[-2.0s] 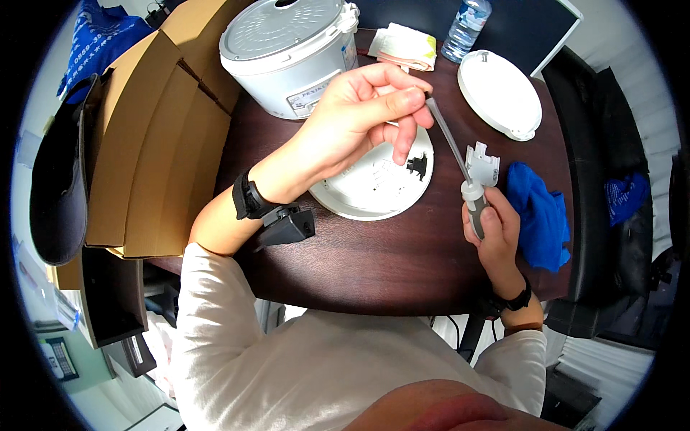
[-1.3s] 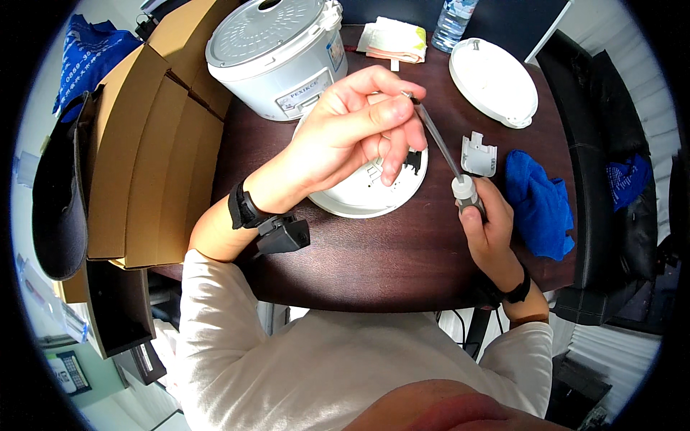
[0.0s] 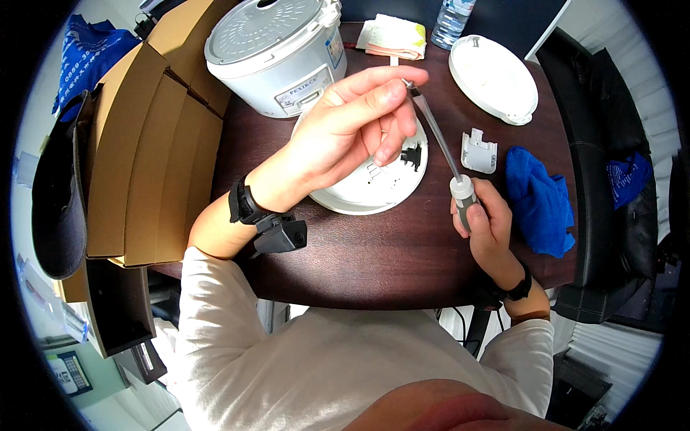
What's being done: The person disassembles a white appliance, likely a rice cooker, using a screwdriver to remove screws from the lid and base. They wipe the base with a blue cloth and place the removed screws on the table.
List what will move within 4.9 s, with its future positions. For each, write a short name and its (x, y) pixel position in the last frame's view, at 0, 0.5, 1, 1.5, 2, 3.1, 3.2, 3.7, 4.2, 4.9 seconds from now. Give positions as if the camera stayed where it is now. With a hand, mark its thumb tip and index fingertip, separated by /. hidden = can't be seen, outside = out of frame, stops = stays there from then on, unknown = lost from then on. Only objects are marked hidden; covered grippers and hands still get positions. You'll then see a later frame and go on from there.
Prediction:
gray-handled screwdriver: (453, 167) (453, 168) (443, 170) (443, 169) (443, 167) (441, 168) (442, 169) (440, 170) (437, 171) (451, 162)
left hand: (385, 81)/(423, 69) (386, 84)/(424, 71) (394, 86)/(426, 82) (402, 93)/(432, 90) (402, 95)/(430, 95) (384, 75)/(414, 76) (384, 77)/(415, 76) (384, 86)/(417, 81) (389, 89)/(425, 87) (350, 46)/(391, 75)
right hand: (467, 203)/(451, 189) (464, 204)/(450, 190) (448, 207)/(442, 203) (448, 207)/(439, 200) (453, 201)/(440, 197) (448, 204)/(444, 192) (448, 204)/(445, 192) (446, 205)/(445, 189) (445, 208)/(440, 191) (456, 202)/(451, 190)

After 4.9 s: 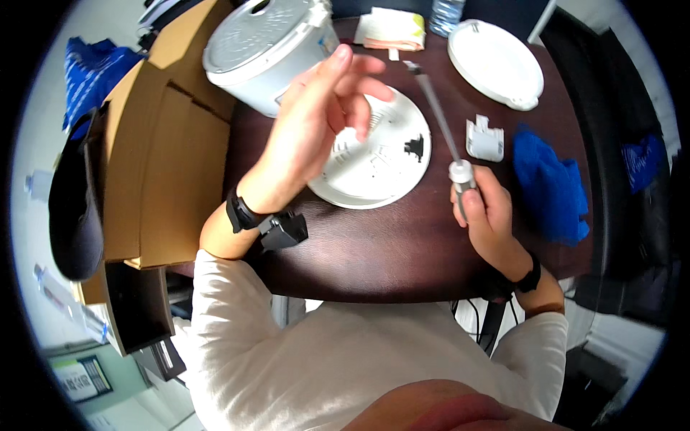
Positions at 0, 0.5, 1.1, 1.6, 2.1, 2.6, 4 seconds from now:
gray-handled screwdriver: (452, 149) (466, 133) (478, 118) (483, 83) (475, 33) (481, 35) (474, 33)
white rice cooker: (272, 52) (283, 52) (299, 46) (307, 38) (335, 44) (342, 46) (333, 51)
small metal screw: (408, 64) (435, 47) (454, 35) outside outside outside hidden
left hand: (331, 43)/(379, 66) (214, 32)/(210, 32) (229, 32)/(225, 25) (236, 29)/(227, 14) (268, 25)/(258, 1) (293, 26)/(280, 10) (365, 54)/(320, 2)
right hand: (459, 190)/(454, 177) (473, 171)/(458, 164) (484, 157)/(465, 151) (490, 115)/(472, 111) (487, 66)/(470, 66) (493, 68)/(475, 67) (484, 62)/(469, 63)

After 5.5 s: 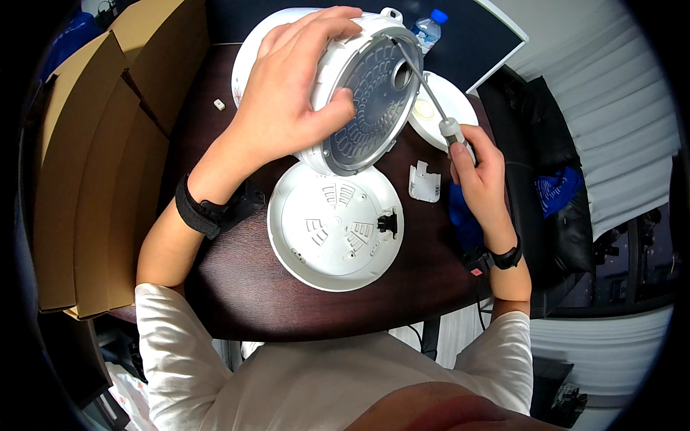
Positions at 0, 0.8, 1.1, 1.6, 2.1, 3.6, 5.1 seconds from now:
gray-handled screwdriver: (442, 113) (461, 109) (466, 106) (464, 129) (482, 111) (474, 126) (462, 115)
right hand: (450, 146)/(448, 136) (477, 138)/(476, 125) (482, 134)/(484, 121) (489, 141)/(458, 161) (493, 137)/(497, 120) (492, 136)/(469, 159) (471, 138)/(457, 136)

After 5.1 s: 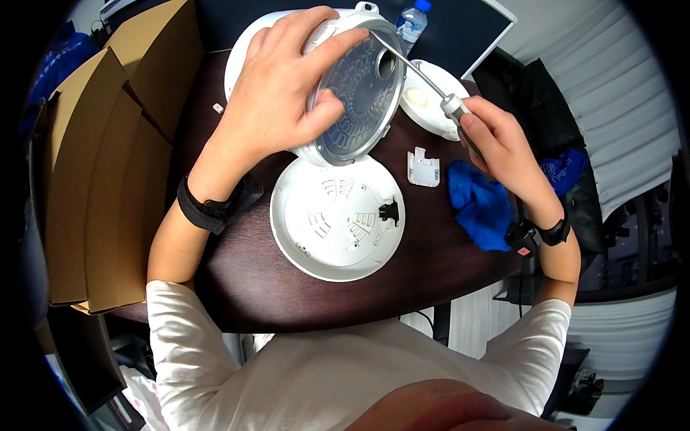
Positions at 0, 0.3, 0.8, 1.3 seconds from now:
gray-handled screwdriver: (442, 95) (453, 98) (431, 216) (428, 223)
right hand: (459, 119)/(446, 119) (468, 118)/(453, 121) (438, 231)/(443, 224) (420, 126)/(416, 107)

